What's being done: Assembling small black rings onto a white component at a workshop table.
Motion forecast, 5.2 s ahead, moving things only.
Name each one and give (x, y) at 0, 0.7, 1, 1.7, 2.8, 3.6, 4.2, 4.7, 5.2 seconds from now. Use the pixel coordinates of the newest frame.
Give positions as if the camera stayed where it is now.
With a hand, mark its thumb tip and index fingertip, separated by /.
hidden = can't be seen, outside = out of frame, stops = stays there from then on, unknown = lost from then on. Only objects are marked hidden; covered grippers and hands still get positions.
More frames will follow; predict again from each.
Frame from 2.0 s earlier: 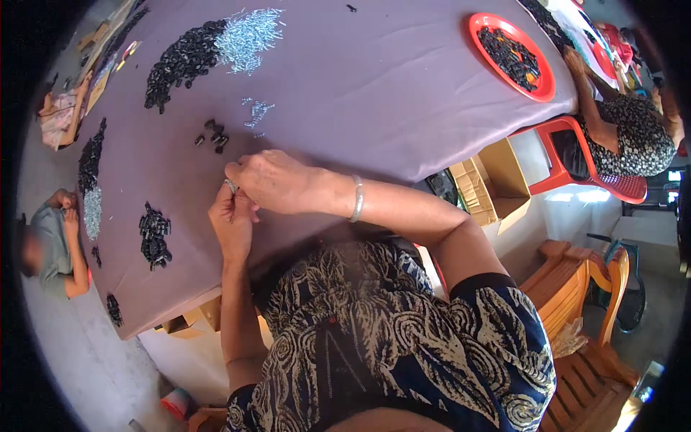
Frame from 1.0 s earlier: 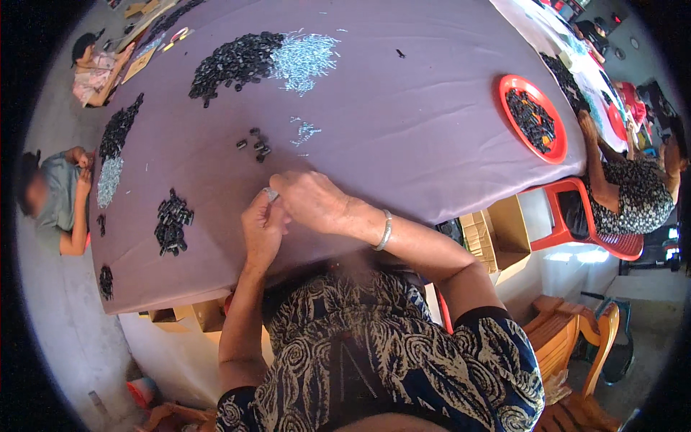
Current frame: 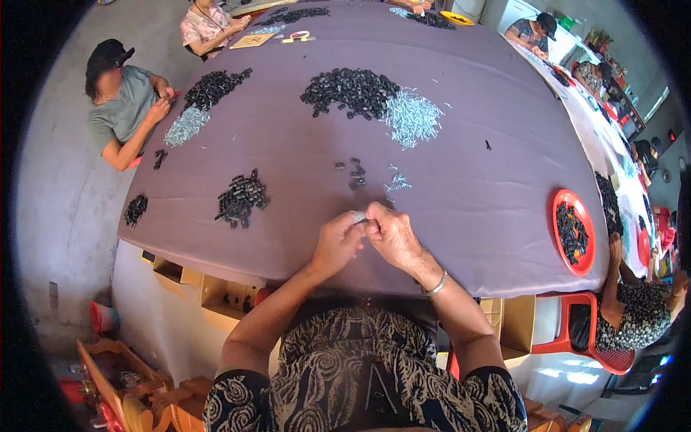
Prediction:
left hand: (360, 227)/(367, 220) (357, 216)/(365, 216) (352, 213)/(360, 214) (357, 218)/(361, 218) (357, 225)/(360, 228) (355, 224)/(361, 222) (356, 228)/(363, 229) (352, 226)/(363, 223) (351, 227)/(362, 220)

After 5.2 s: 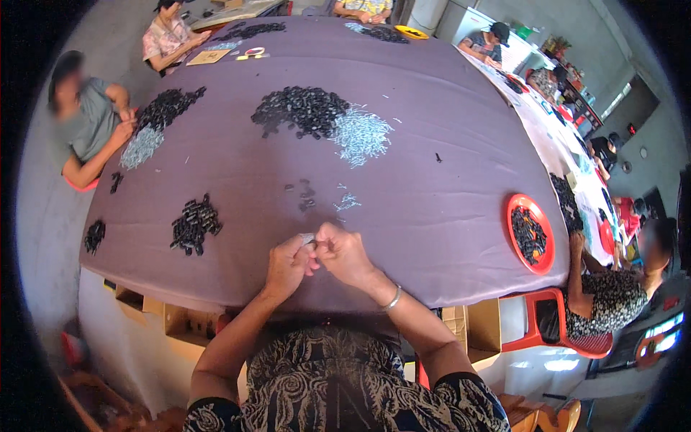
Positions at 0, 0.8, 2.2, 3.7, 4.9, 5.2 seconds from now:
left hand: (303, 249)/(315, 242) (317, 250)/(322, 252) (312, 248)/(320, 247) (312, 243)/(320, 243) (299, 239)/(304, 237) (299, 241)/(305, 242)

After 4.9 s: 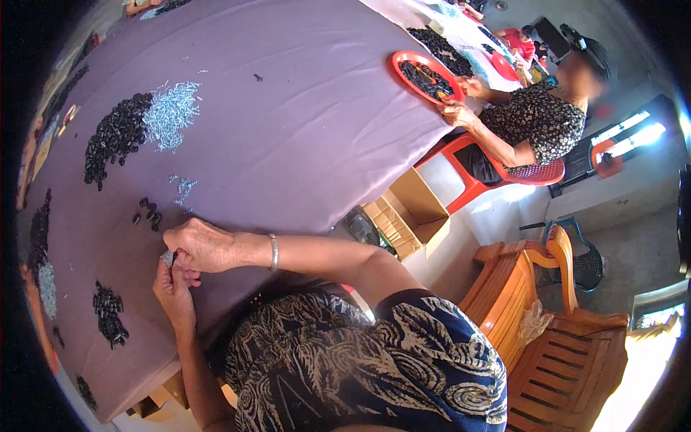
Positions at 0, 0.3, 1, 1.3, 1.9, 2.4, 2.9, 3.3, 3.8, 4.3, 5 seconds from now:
small black plastic part: (175, 257) (178, 259) (176, 259) (174, 260) (169, 261) (177, 254) (186, 247) (194, 240) stops
left hand: (176, 257)/(180, 250) (177, 259)/(183, 253) (175, 260)/(181, 256) (173, 261)/(178, 255) (172, 263)/(174, 252) (166, 261)/(169, 252) (202, 259)/(205, 248) (199, 250)/(199, 241) stops
right hand: (184, 256)/(185, 250) (188, 256)/(190, 250) (188, 262)/(188, 256) (181, 263)/(184, 254) (172, 252)/(183, 250) (161, 260)/(188, 276) (197, 250)/(204, 256) (190, 235)/(199, 245) (194, 233)/(197, 244) stops

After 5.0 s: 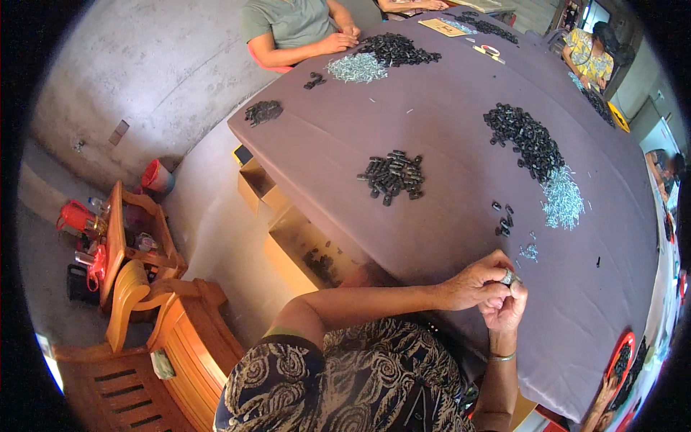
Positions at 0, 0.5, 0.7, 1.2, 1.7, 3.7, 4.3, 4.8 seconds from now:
small black plastic part: (509, 284) (509, 282) (510, 283) (508, 281) (507, 280) (495, 263) stops
left hand: (505, 291)/(506, 287) (506, 291)/(509, 285) (506, 291)/(508, 287) (507, 290)/(509, 285) (504, 288)/(508, 284) (492, 267)/(496, 262) (490, 266)/(491, 260) (489, 266)/(492, 258)
right hand: (518, 279)/(497, 283) (519, 280)/(500, 287) (521, 279)/(500, 287) (519, 277)/(500, 288) (517, 277)/(499, 287) (505, 260)/(499, 279) (501, 267)/(498, 279) (501, 264)/(497, 279)

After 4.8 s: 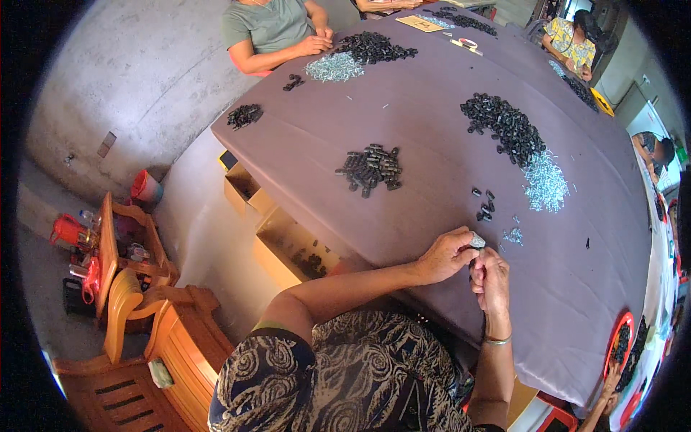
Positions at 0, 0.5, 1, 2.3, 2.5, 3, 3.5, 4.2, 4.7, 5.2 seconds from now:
small black plastic part: (477, 249) (478, 251) (478, 252) (473, 249) (473, 249) (474, 247) (473, 247) (475, 247) (432, 227) (362, 204)
left hand: (474, 253)/(476, 245) (476, 255)/(476, 250) (475, 255)/(476, 251) (471, 253)/(477, 248) (471, 253)/(471, 250) (470, 249)/(472, 247) (470, 249)/(476, 244) (471, 250)/(477, 245) (429, 234)/(432, 225) (361, 210)/(359, 203)
right hand: (486, 250)/(482, 266) (489, 247)/(483, 266) (486, 246)/(482, 265) (479, 247)/(477, 263) (479, 248)/(475, 264) (475, 245)/(473, 261) (473, 245)/(475, 260) stops

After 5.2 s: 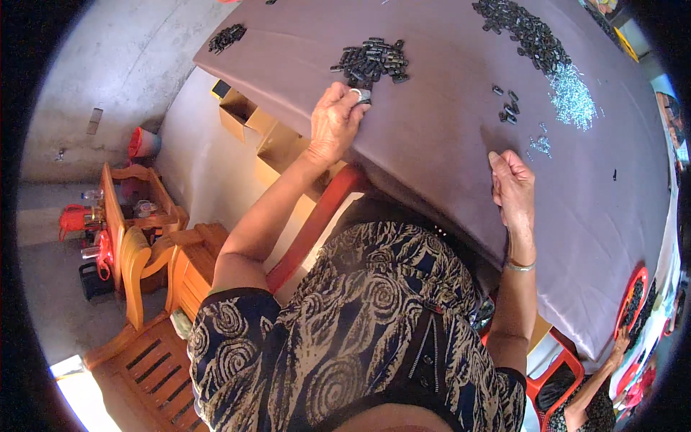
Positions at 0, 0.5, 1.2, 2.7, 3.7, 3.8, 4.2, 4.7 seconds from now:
small black plastic part: (365, 102) (327, 71) (314, 63) hidden (297, 67) stops
left hand: (364, 109)/(361, 101) (330, 75)/(323, 64) (313, 69)/(310, 61) (327, 54)/(316, 46) (349, 53)/(348, 43) (345, 54)/(346, 43) (352, 51)/(353, 40) (366, 54)/(360, 43)

